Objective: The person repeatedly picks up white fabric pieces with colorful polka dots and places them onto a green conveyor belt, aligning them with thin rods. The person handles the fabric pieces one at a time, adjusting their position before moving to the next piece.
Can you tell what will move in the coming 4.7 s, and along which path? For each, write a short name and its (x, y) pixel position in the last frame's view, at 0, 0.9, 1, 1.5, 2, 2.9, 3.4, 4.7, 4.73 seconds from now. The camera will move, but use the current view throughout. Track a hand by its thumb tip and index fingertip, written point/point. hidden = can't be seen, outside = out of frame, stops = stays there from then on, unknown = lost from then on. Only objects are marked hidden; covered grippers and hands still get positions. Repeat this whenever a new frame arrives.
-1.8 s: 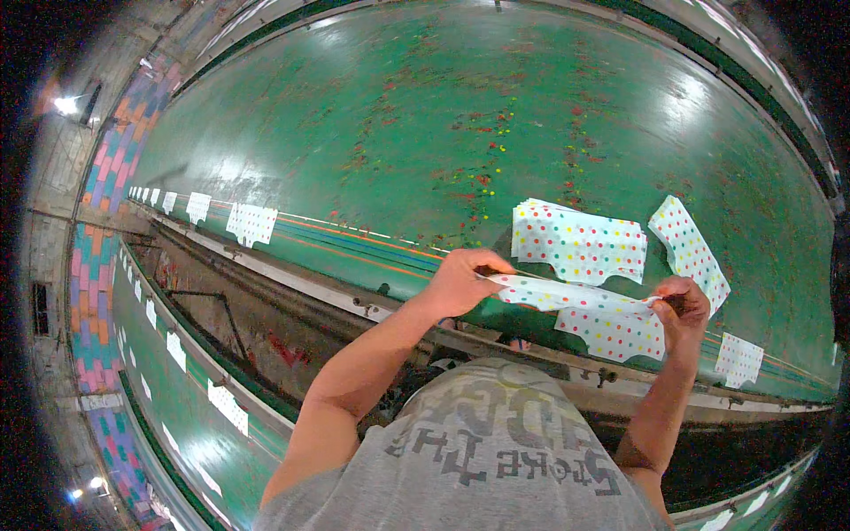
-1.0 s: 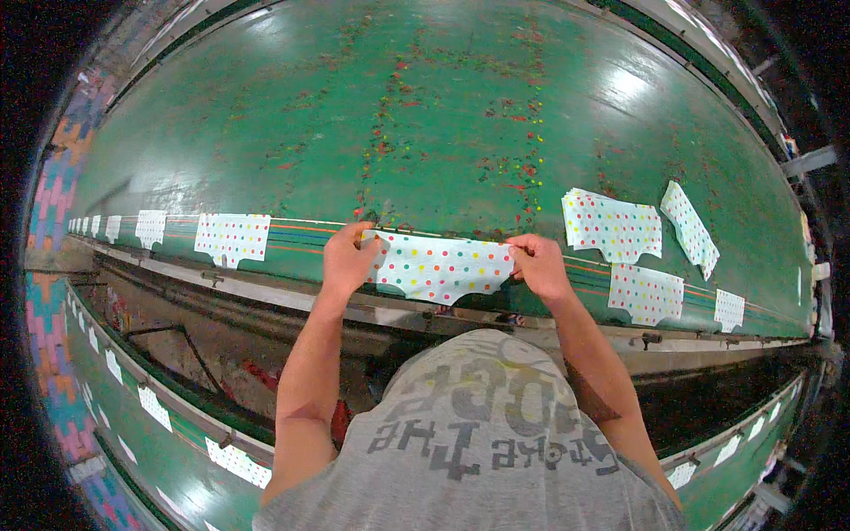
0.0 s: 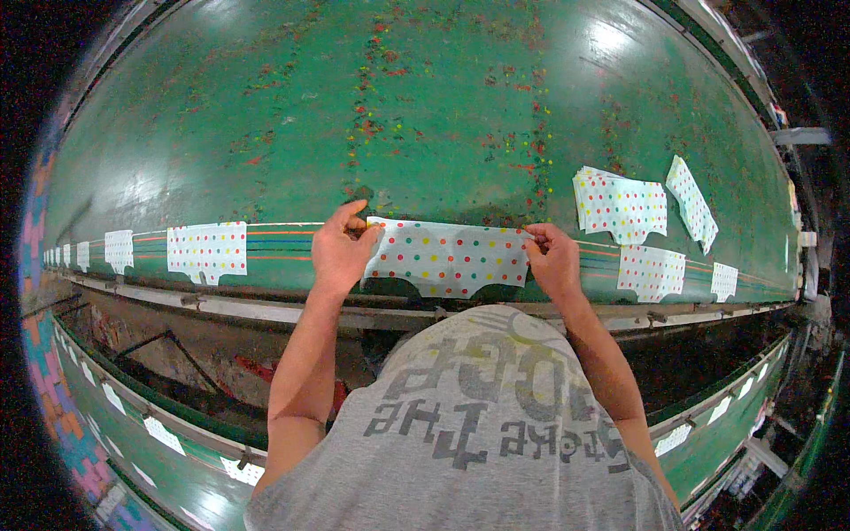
left hand: (378, 229)/(363, 204) (369, 226)/(355, 202) (368, 226)/(353, 201) (365, 224)/(351, 200) (364, 223)/(350, 198) (371, 221)/(353, 192) (368, 220)/(350, 191) (367, 230)/(351, 202) (367, 229)/(351, 202)
right hand: (527, 240)/(529, 228) (507, 266)/(508, 254) (516, 246)/(520, 234) (512, 261)/(512, 244) (515, 235)/(517, 222) (502, 279)/(504, 267) (509, 275)/(508, 266) (515, 254)/(517, 250) (516, 255)/(517, 250)

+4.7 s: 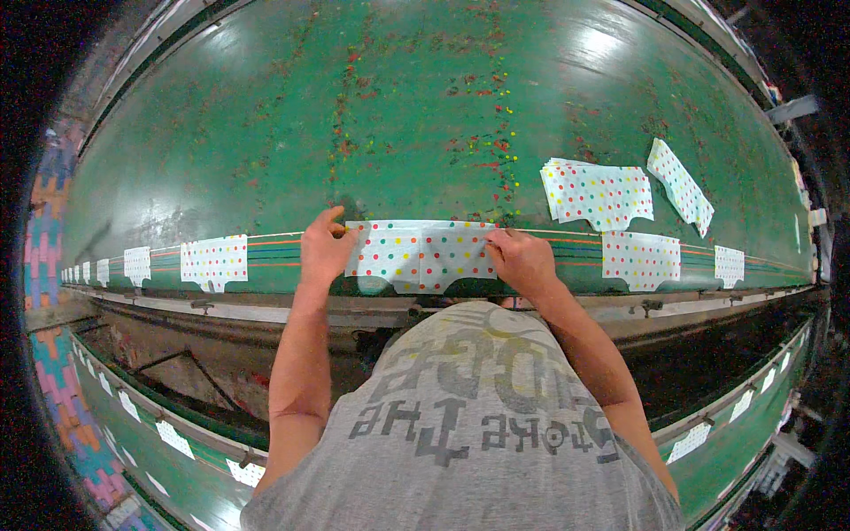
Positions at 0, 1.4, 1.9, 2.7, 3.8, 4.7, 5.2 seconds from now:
left hand: (352, 233)/(338, 209) (438, 282)/(438, 248) (435, 285)/(437, 250) (433, 287)/(436, 253) (429, 286)/(434, 253) stops
right hand: (491, 246)/(492, 241) (488, 240)/(494, 238) (488, 230)/(497, 229) (486, 228)/(491, 220) (484, 244)/(486, 229) (484, 239)/(487, 229) (487, 236)/(488, 225)

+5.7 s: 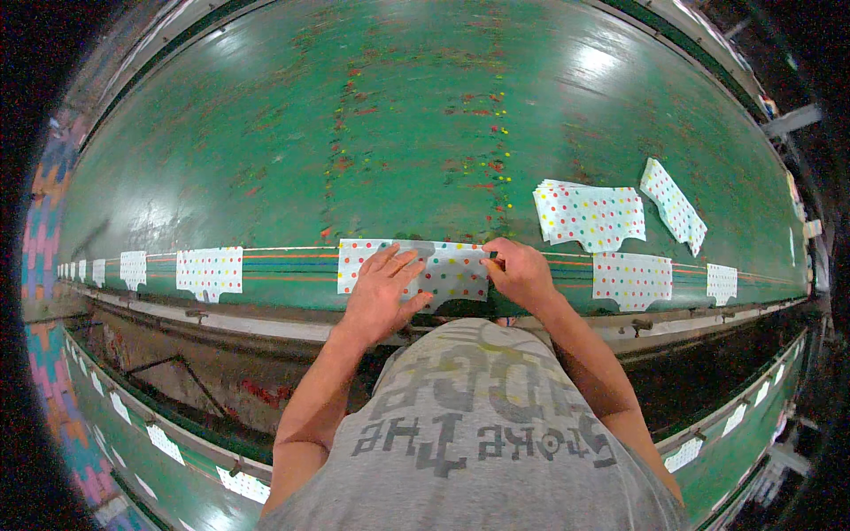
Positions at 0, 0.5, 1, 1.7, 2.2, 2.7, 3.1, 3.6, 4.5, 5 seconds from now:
stack of polka-dot fabric pieces: (590, 214) (590, 214) (590, 214) (577, 208) (643, 208) (744, 313) (757, 336) (742, 288) (769, 303) (769, 294)
left hand: (421, 296)/(417, 263) (421, 278)/(421, 247) (521, 216)/(528, 185) (520, 190)/(513, 183) (617, 167)/(607, 160) (743, 315)/(733, 303) (770, 332)/(763, 320) (743, 271)/(740, 265) (762, 296)/(762, 289) (766, 280)/(765, 274)
right hand: (485, 263)/(487, 251) (510, 298)/(513, 285) (577, 313)/(582, 305) (645, 334)/(646, 324) (660, 332)/(661, 323) (706, 333)/(721, 296) (725, 349)/(724, 334) (734, 317)/(735, 310) (772, 304)/(771, 300) (779, 301)/(779, 298)

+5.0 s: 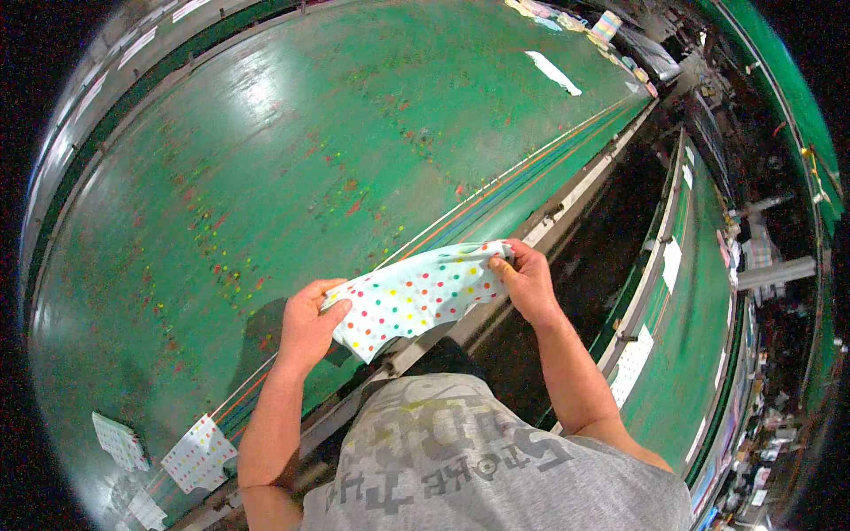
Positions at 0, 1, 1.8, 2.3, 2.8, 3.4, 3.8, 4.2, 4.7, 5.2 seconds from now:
stack of polka-dot fabric pieces: (417, 295) (488, 209) (496, 203) stops
white polka-dot fabric piece: hidden hidden (519, 200) (476, 252) (355, 325) (357, 326) (360, 326) (359, 326) (348, 332) (356, 324)
left hand: (350, 303)/(349, 284) (476, 240)/(473, 223) (477, 214)/(481, 188) (415, 288)/(405, 276) (287, 351)/(271, 343) (298, 349)/(278, 337) (300, 348)/(281, 338) (298, 348)/(277, 336) stops
right hand: (490, 259)/(486, 249) (512, 174)/(513, 173) (551, 186)/(556, 186) (529, 215)/(525, 202) (399, 267)/(395, 264) (404, 269)/(400, 261) (410, 268)/(406, 261) (409, 269)/(407, 261) (412, 301)/(409, 296) (402, 269)/(400, 262)

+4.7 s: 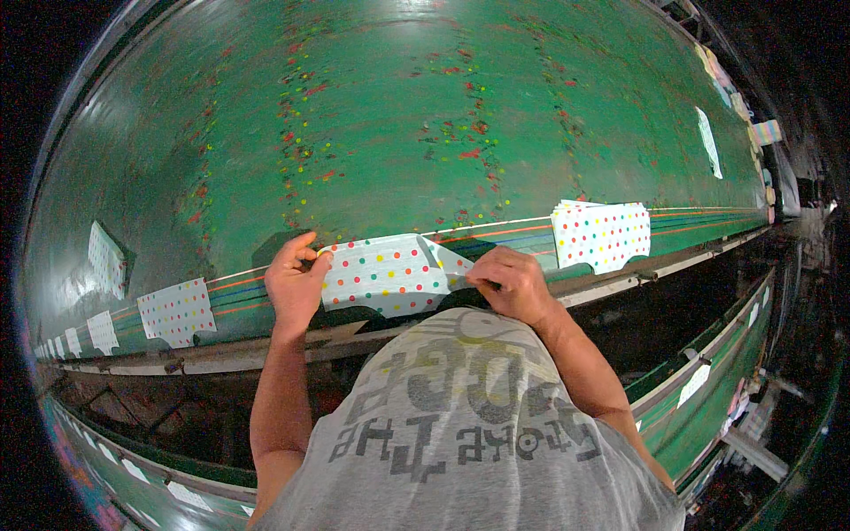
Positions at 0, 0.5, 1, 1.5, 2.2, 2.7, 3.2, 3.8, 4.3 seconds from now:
left hand: (326, 257)/(313, 234) (324, 256)/(311, 234) (321, 258)/(308, 234) (320, 257)/(308, 235) (320, 258)/(308, 236) (320, 258)/(308, 235) (321, 258)/(309, 235) (327, 275)/(319, 254) (325, 255)/(310, 235)
right hand: (474, 281)/(475, 275) (482, 242)/(484, 233) (480, 249)/(482, 243) (481, 244)/(484, 238) (481, 239)/(483, 235) (482, 257)/(481, 252) (482, 237)/(480, 230) stops

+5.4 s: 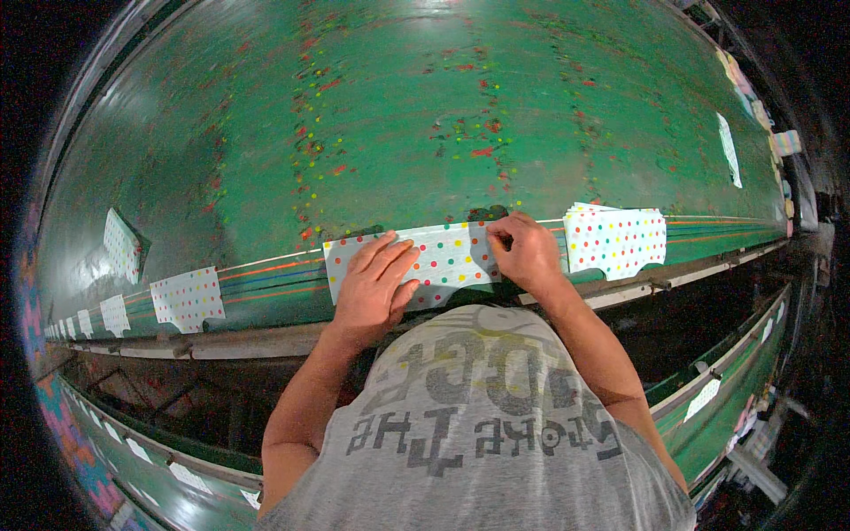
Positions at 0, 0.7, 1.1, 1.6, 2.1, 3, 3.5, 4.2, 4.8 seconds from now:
stack of polka-dot fabric pieces: (615, 240) (615, 240) (615, 240) (631, 240) (629, 238) (746, 235) (780, 250) stops
white polka-dot fabric piece: (414, 265) (430, 258) stops
left hand: (410, 281)/(410, 248) (373, 235)/(362, 208) (443, 249)/(442, 223) (559, 241)/(534, 219) (552, 232)/(542, 223) (651, 222)/(651, 208) (807, 255)/(814, 248) (799, 250)/(815, 238) (740, 244)/(752, 220)
right hand: (493, 236)/(494, 230) (530, 257)/(530, 247) (552, 278)/(553, 268) (657, 243)/(659, 235) (634, 238)/(637, 232) (724, 225)/(727, 214) (719, 215)/(720, 211) (710, 203)/(710, 202) (712, 203)/(712, 202)

